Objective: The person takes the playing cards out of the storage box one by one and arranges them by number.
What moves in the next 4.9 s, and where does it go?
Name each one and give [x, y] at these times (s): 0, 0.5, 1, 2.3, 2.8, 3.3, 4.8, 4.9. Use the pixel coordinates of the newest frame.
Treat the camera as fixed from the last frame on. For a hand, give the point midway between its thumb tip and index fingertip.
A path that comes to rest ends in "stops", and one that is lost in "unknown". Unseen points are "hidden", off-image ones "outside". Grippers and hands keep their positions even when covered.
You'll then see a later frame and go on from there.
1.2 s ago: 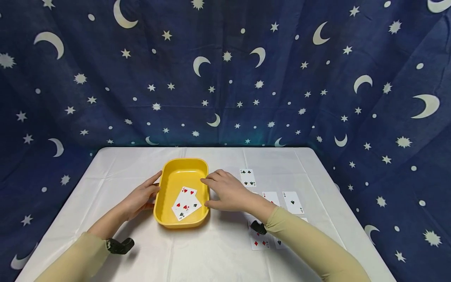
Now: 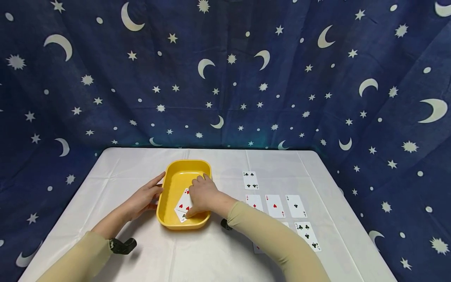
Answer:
four of hearts playing card: [187, 201] [187, 202] [187, 202] [188, 203] [188, 203] [188, 202] [187, 196] [189, 190]
right hand: [190, 206] [191, 206] [191, 205] [191, 205] [191, 205] [192, 204] [189, 197] [192, 192]

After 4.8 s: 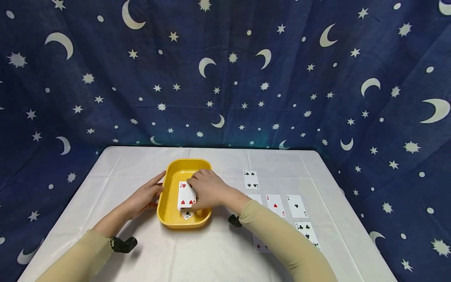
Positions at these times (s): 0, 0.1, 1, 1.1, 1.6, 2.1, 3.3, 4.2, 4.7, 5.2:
four of hearts playing card: [187, 195] [189, 189] [249, 170] [254, 170] [269, 177] [270, 179] stops
right hand: [189, 197] [192, 192] [253, 171] [259, 172] [273, 178] [273, 180] [272, 181] [243, 175] [208, 192] [193, 208]

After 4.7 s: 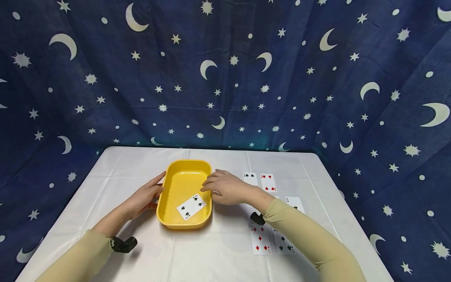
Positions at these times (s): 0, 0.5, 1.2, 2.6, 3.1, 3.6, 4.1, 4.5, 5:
right hand: [208, 193] [193, 209] [189, 206] [191, 202] [191, 204] [193, 206] [193, 207] [192, 209] [194, 211]

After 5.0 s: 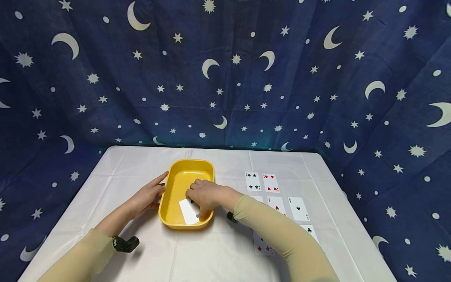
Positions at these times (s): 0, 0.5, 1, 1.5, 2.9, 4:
four of spades playing card: [190, 211] [192, 212] [193, 211] [204, 183] [284, 174] [290, 184]
right hand: [195, 211] [194, 205] [195, 202] [209, 176] [289, 166] [292, 179]

